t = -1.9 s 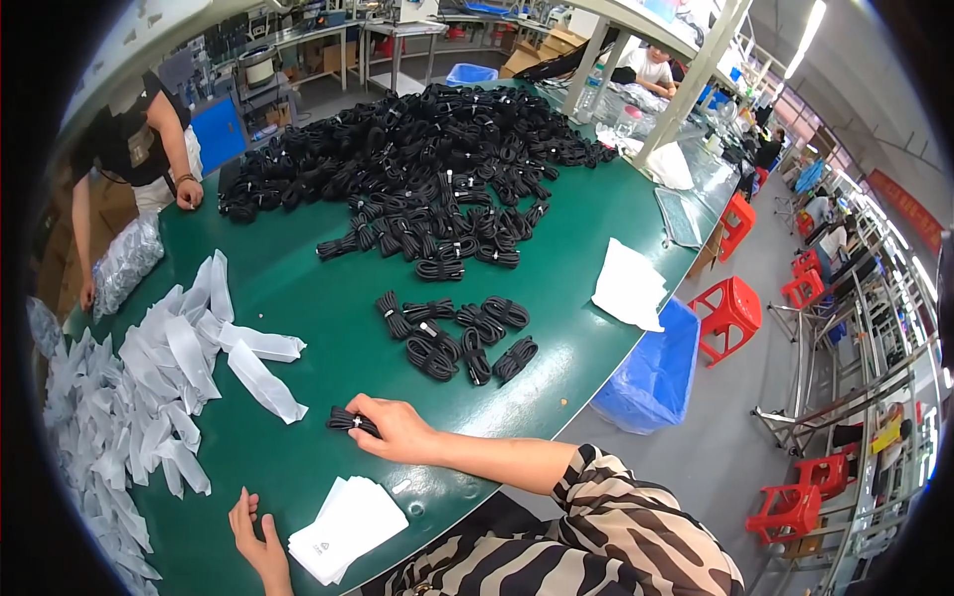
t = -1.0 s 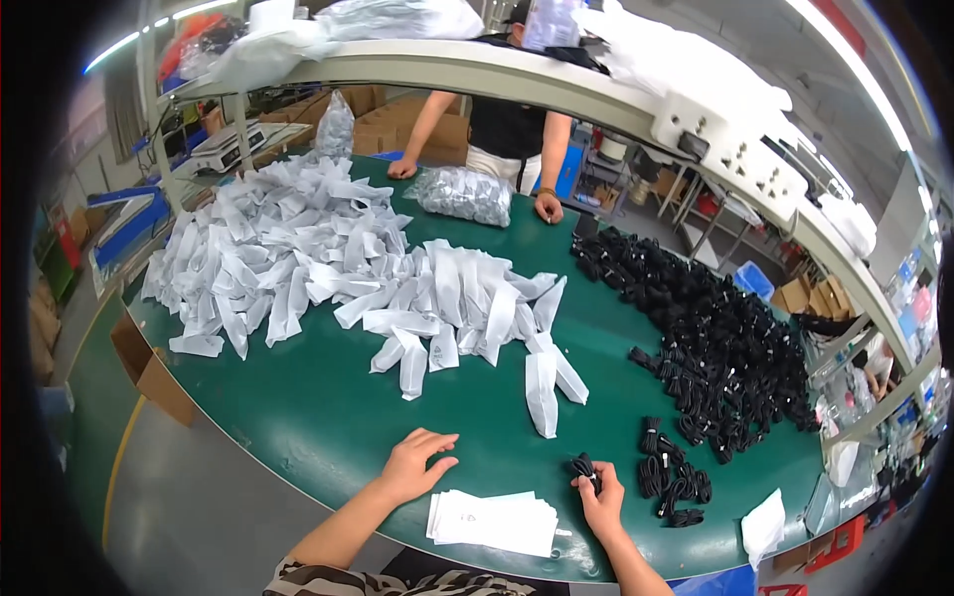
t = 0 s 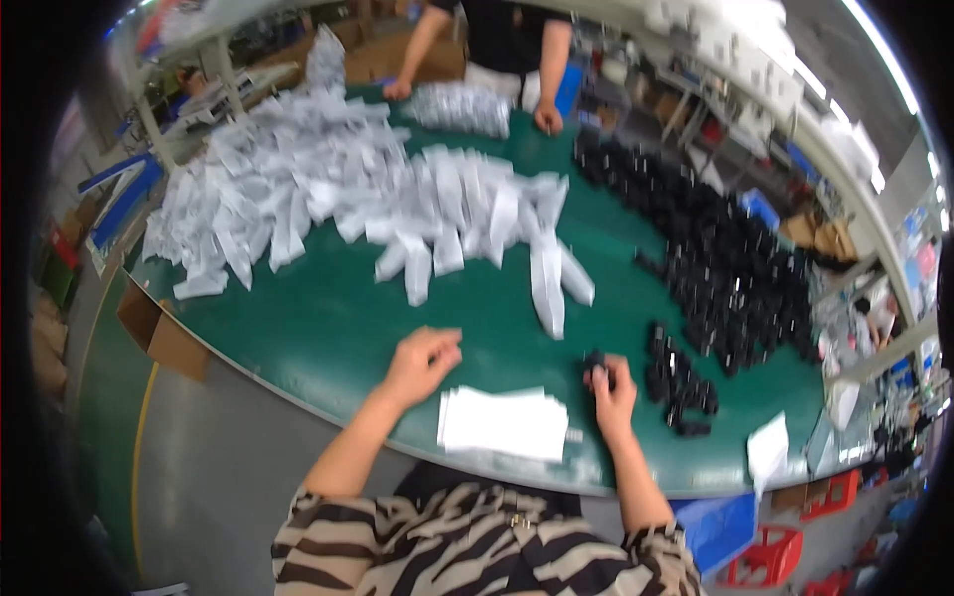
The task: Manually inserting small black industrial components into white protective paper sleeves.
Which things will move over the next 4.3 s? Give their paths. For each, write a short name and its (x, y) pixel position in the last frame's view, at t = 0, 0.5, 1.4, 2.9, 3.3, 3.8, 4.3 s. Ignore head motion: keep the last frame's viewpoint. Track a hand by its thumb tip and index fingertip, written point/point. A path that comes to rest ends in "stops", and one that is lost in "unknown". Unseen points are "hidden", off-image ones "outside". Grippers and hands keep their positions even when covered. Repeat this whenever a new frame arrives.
coiled black cable: (598, 368) (595, 360) (584, 426) hidden hidden hidden hidden
white paper sleeve: (504, 423) (501, 419) (500, 412) (462, 237) (461, 250) (466, 200) (460, 198)
bunch of filled white sleeves: (470, 216) (470, 216) (470, 216) (470, 216) (469, 217) (471, 186) (468, 177)
left hand: (454, 352)/(455, 337) (541, 432)/(541, 422) (547, 412)/(542, 411) (482, 242)/(461, 219) (473, 311)/(443, 240) (468, 237)/(441, 196) (462, 237)/(435, 190)
right hand: (596, 370)/(599, 364) (591, 365)/(598, 357) (578, 440)/(584, 419) (601, 365)/(616, 340) (524, 324)/(558, 269) (478, 239)/(514, 200) (625, 270)/(642, 250)

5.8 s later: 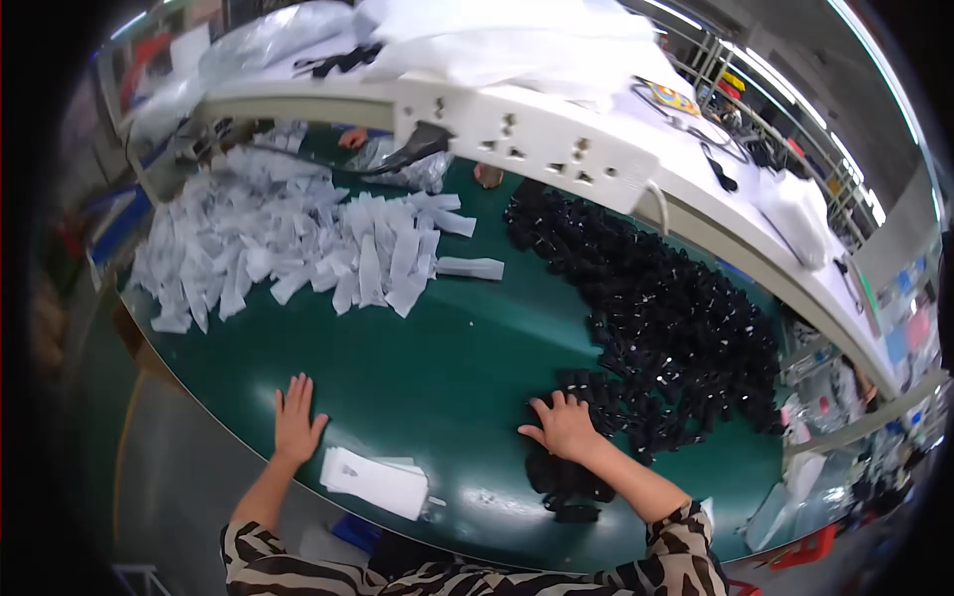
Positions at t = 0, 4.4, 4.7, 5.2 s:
heap of coiled black cables: (671, 335) (661, 388) (650, 383) (660, 398)
left hand: (322, 419)/(307, 381) (320, 437)/(298, 400) (327, 429)/(305, 394) (323, 485)/(316, 459)
right hand: (522, 429)/(534, 396) (609, 289)/(607, 270) (611, 289)/(616, 283) (610, 242)/(616, 235)

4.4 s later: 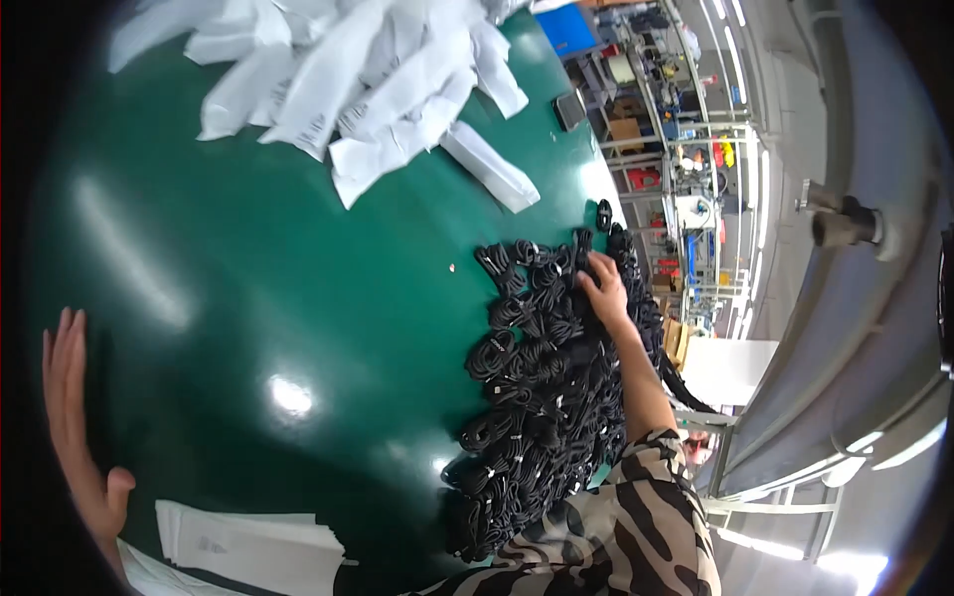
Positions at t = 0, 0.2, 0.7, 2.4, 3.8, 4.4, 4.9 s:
heap of coiled black cables: (559, 395) (550, 385) (535, 388) (619, 426) (576, 419) (593, 439) (573, 497)
left hand: (133, 462)/(81, 340) (149, 470)/(92, 336) (157, 530)/(122, 445) (236, 532)/(232, 518) (234, 454)/(231, 422) (162, 435)/(160, 409) outside
right hand: (576, 275)/(584, 252) (584, 280)/(585, 273) (589, 216)/(591, 208) (511, 418)/(528, 388) (412, 384)/(431, 348) (458, 384)/(469, 373) (403, 532)/(413, 524)

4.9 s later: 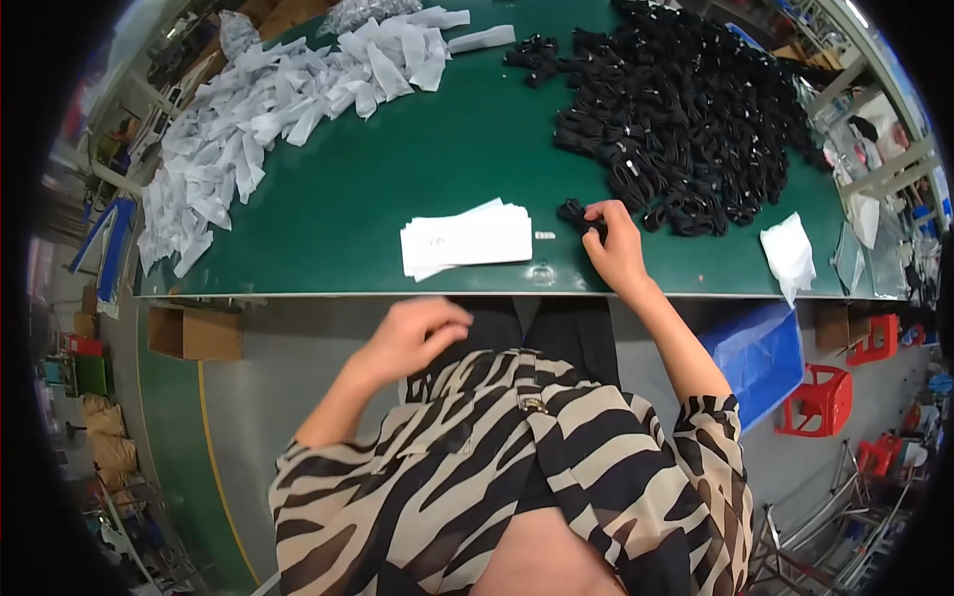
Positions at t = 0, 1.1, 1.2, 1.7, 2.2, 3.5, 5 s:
coiled black cable: (581, 218) (548, 255) (548, 261) (542, 218) hidden hidden hidden
white paper sleeve: (470, 240) (473, 229) (478, 231) (476, 215) (500, 171) (435, 102) (435, 102)
white paper sleeve: hidden hidden hidden hidden (472, 232) (466, 244) (441, 126)
left hand: (458, 329)/(461, 320) (511, 234)/(507, 232) (516, 236)/(514, 233) (516, 211)/(513, 205) (474, 123)/(473, 128) (514, 246)/(511, 244) (480, 189)/(478, 171)
right hand: (593, 224)/(593, 209) (558, 263)/(554, 242) (553, 266)/(547, 253) (540, 220)/(552, 205) (535, 161)/(537, 138) (569, 244)/(569, 220) (623, 217)/(636, 196)

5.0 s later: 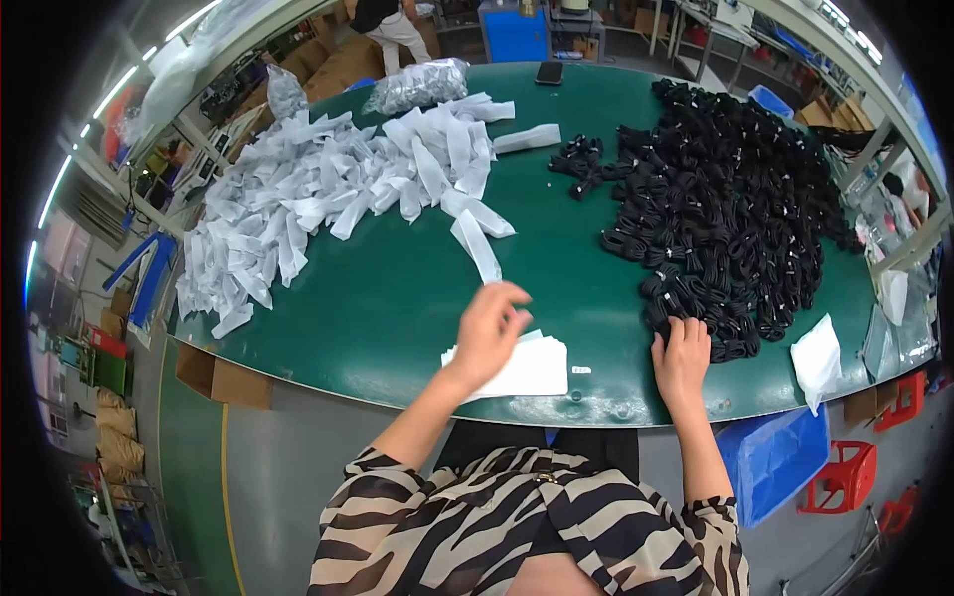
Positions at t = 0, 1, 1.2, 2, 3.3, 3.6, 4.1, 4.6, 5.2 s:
coiled black cable: (665, 323) (586, 378) (582, 384) hidden hidden hidden hidden hidden hidden
coiled black cable: hidden hidden hidden hidden (655, 282) (655, 282) (655, 282) (655, 282) (616, 333)
white paper sleeve: (514, 368) (501, 367) (514, 350) (542, 341) (457, 257) stops
white paper sleeve: hidden hidden hidden hidden (492, 366) (503, 361) (521, 373) (493, 284) (465, 241)
left hand: (521, 318)/(520, 301) (544, 364)/(543, 363) (548, 369)/(549, 368) (535, 309)/(536, 311) (545, 364)/(543, 362) (553, 370)/(551, 366) (552, 356)/(548, 355) (456, 244)/(470, 249) (555, 383)/(554, 373)
right hand: (658, 339)/(672, 320) (597, 384)/(595, 362) (588, 378)/(583, 380) (587, 358)/(594, 328) (590, 386)/(589, 363) (579, 392)/(578, 369) (570, 386)/(582, 366) (627, 298)/(636, 270) (617, 343)/(625, 325)

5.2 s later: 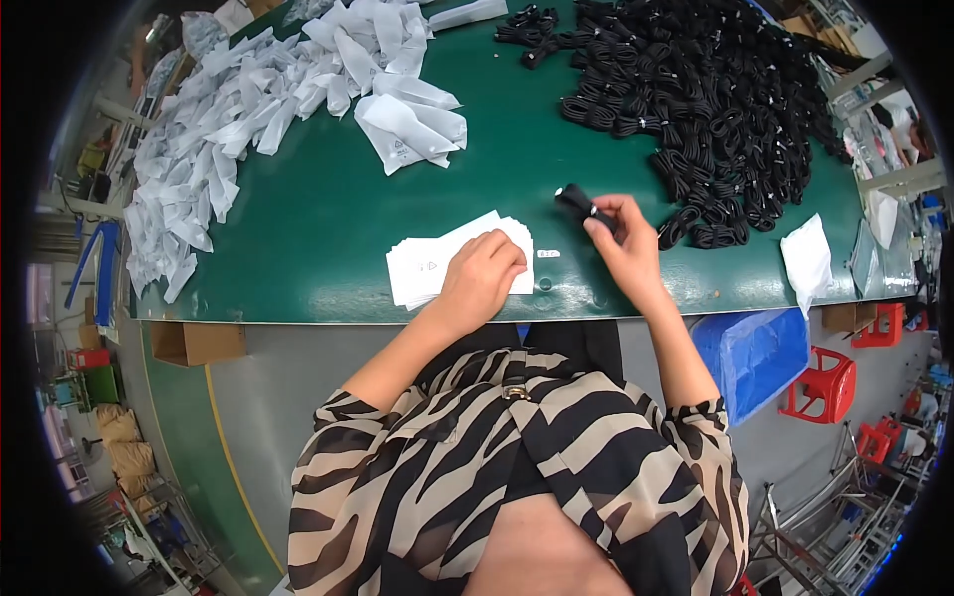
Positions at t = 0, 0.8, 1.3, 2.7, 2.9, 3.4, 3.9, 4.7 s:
coiled black cable: (589, 210) (557, 265) hidden hidden hidden hidden hidden hidden
coiled black cable: (677, 226) (677, 226) (677, 226) (556, 275) stops
white paper sleeve: (455, 264) (469, 248) (417, 171) (369, 166) stops
left hand: (522, 272)/(520, 260) (521, 266)/(517, 262) (386, 144)/(398, 148) (508, 259)/(509, 257) stops
right hand: (590, 223)/(599, 203) (545, 277)/(550, 254) (658, 214)/(677, 194) (560, 272)/(546, 256) (569, 264)/(548, 263) (569, 259)/(552, 258) (567, 260)/(553, 258) (564, 264)/(550, 257)

